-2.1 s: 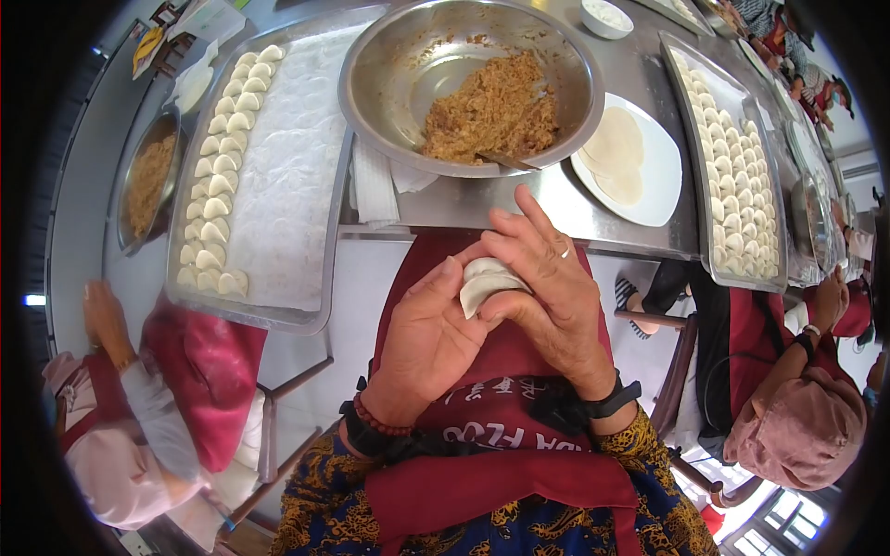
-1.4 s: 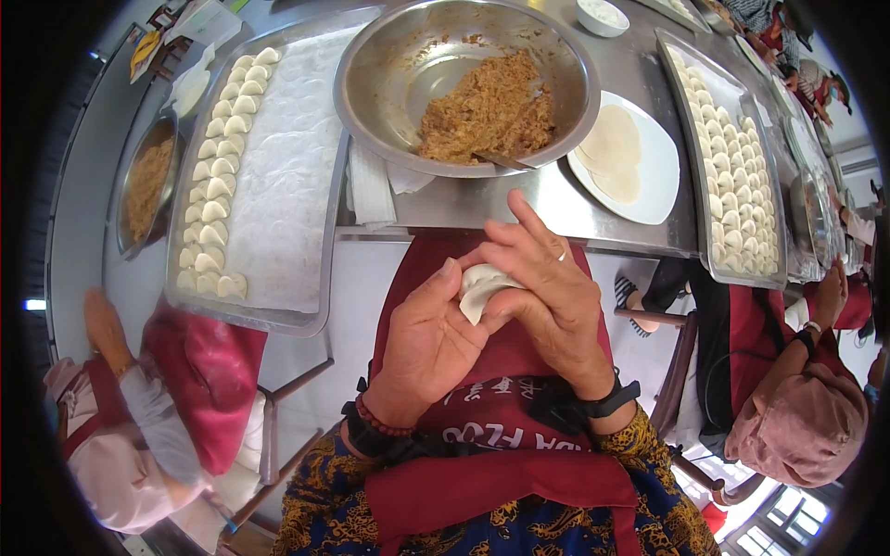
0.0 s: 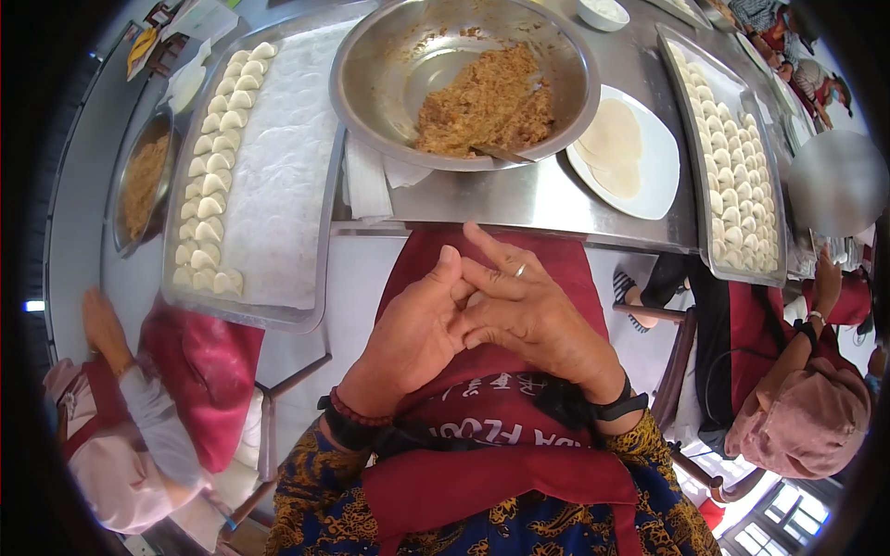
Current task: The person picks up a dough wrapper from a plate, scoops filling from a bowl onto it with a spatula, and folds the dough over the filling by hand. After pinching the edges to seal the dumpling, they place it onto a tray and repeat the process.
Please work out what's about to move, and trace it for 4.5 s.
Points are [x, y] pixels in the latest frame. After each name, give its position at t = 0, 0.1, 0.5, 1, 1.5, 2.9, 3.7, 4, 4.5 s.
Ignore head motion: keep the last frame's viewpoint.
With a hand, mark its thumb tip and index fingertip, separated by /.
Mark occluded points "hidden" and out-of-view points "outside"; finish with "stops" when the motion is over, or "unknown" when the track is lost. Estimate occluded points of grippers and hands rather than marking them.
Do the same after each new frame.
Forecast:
folded white dumpling: hidden hidden [475, 307] [506, 288] [652, 178] [717, 98] hidden hidden hidden
left hand: [440, 246]/[510, 266] [442, 248]/[510, 269] [432, 240]/[509, 264] [451, 214]/[520, 241] [449, 217]/[482, 233] [412, 254]/[433, 268] [413, 254]/[441, 262] [444, 265]/[473, 272] [462, 265]/[490, 276]
right hand: [473, 335]/[472, 319] [474, 335]/[472, 321] [485, 312]/[477, 287] [526, 283]/[514, 267] [649, 159]/[635, 150] [716, 93]/[713, 89] [657, 43]/[651, 42] [595, 53]/[595, 53] [656, 144]/[655, 121]

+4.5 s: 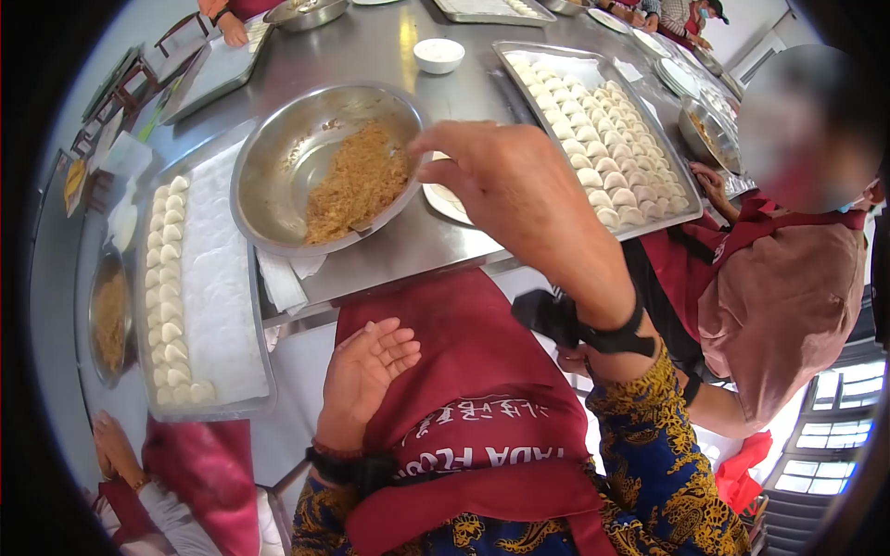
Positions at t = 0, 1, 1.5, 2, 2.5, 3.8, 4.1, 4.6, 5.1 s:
round dough wrapper / dumpling: hidden hidden hidden hidden hidden [441, 236] [385, 293] [398, 311] [371, 305]
round dough wrapper: hidden hidden hidden hidden hidden [441, 237] [388, 294] [405, 301] [401, 310]
left hand: [368, 323]/[394, 324] [366, 326]/[391, 325] [371, 305]/[397, 305] unknown
right hand: [431, 173]/[425, 157] [467, 244]/[468, 231] [484, 240]/[478, 229] [517, 234]/[507, 224] [453, 213]/[455, 201] [482, 214]/[467, 216] [427, 267]/[414, 269] [413, 298]/[404, 293] [413, 302]/[405, 296]

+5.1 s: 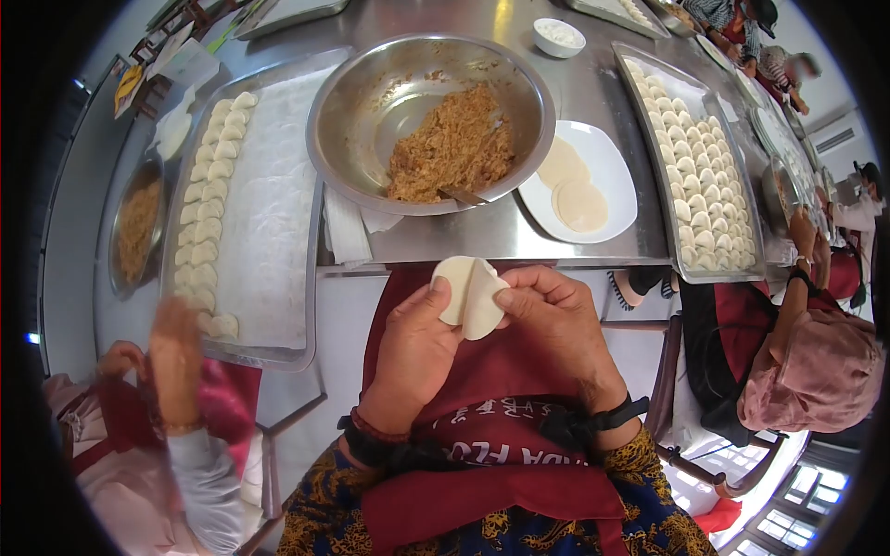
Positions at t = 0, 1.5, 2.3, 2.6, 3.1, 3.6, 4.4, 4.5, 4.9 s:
round dough wrapper / dumpling: [453, 285] [409, 276] [416, 257] [410, 249] [396, 261] [389, 272] [418, 250] [415, 251] [406, 263]
round dough wrapper: [484, 299] [504, 244] stops
flat metal spatula: [463, 196] [483, 166] [485, 166] [480, 176] [463, 215] [430, 295] [484, 231] [474, 240] [457, 277]
left hand: [444, 282]/[470, 265] [387, 266]/[408, 246] [384, 240]/[418, 227] [369, 228]/[412, 211] [346, 242]/[397, 222] [337, 254]/[388, 236] [360, 226]/[413, 203] [359, 226]/[412, 205] [353, 240]/[404, 223]
right hand: [503, 295]/[493, 284] [497, 157]/[498, 153] [490, 152]/[490, 152] [496, 154]/[486, 159] [512, 192]/[484, 195] [462, 358]/[449, 335] [541, 245]/[519, 229] [525, 269]/[512, 249] [488, 341]/[487, 317]

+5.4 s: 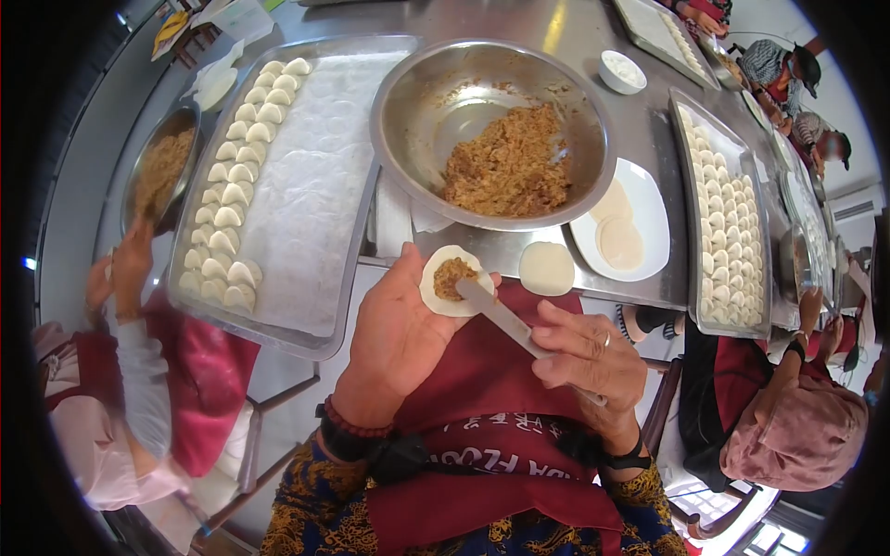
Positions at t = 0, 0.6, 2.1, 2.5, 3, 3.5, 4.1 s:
round dough wrapper / dumpling: [455, 281] [456, 285] [498, 324] [499, 308] [502, 312] [502, 320] [501, 327]
flat metal spatula: [506, 320] [542, 219] [529, 218] stops
left hand: [407, 247]/[464, 248] [410, 252]/[460, 254] [515, 330]/[525, 297] [484, 320]/[503, 282] [490, 324]/[505, 279] [509, 332]/[518, 289] [514, 333]/[515, 281]
right hand: [533, 376]/[537, 367] [560, 257]/[564, 234] [523, 317]/[520, 303] [521, 317]/[506, 285] [535, 309]/[513, 297] [533, 318]/[528, 303] [531, 321]/[522, 303]

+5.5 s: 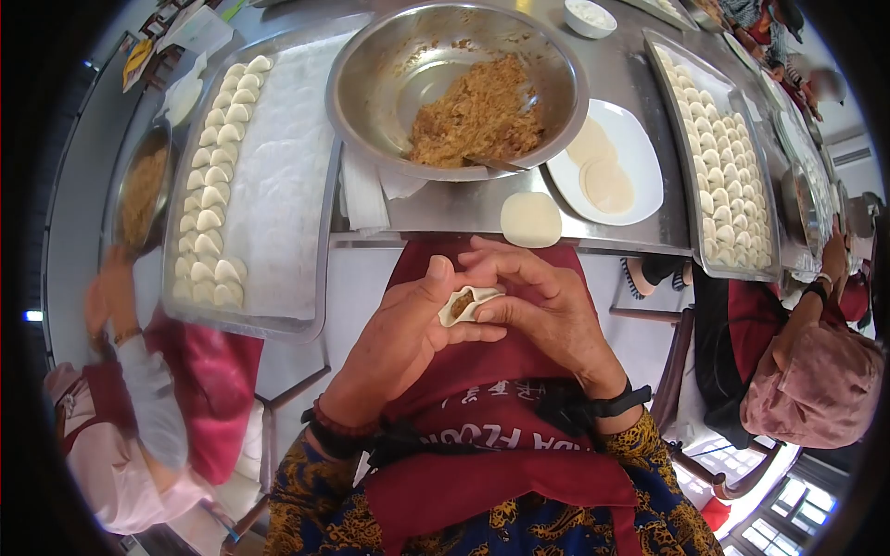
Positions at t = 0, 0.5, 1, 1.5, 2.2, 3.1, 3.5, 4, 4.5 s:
left hand: [426, 254]/[493, 275] [410, 241]/[485, 261] [429, 254]/[490, 257] [440, 251]/[499, 257] [446, 258]/[489, 257] [426, 249]/[496, 256] [423, 249]/[497, 253] stops

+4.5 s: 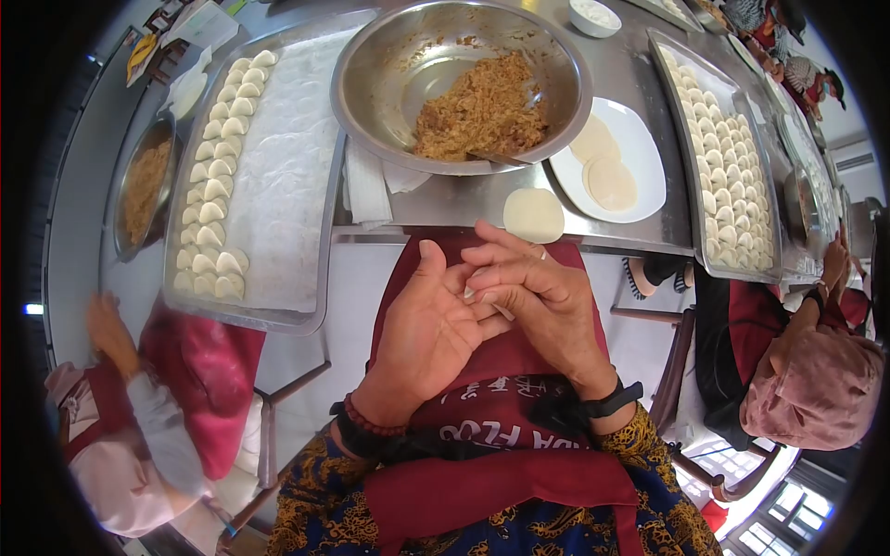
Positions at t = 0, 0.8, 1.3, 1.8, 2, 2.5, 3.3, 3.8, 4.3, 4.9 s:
round dough wrapper / dumpling: [478, 296] [476, 285] [482, 295] [486, 296] [489, 284] [482, 289] [483, 297] [485, 315] [508, 297] [667, 155]
left hand: [420, 240]/[501, 251] [453, 256]/[493, 240] [457, 262]/[494, 250] [457, 268]/[497, 256] [450, 261]/[488, 244] [457, 266]/[490, 248] [438, 250]/[491, 251] [437, 250]/[494, 261] [461, 230]/[520, 251] [440, 241]/[488, 257]
right hand: [485, 295]/[474, 278] [492, 287]/[482, 271] [490, 293]/[480, 272] [493, 302]/[481, 277] [496, 291]/[487, 257] [491, 305]/[488, 277] [483, 314]/[475, 293] [487, 325]/[486, 311] [526, 287]/[517, 282] [675, 136]/[662, 129]

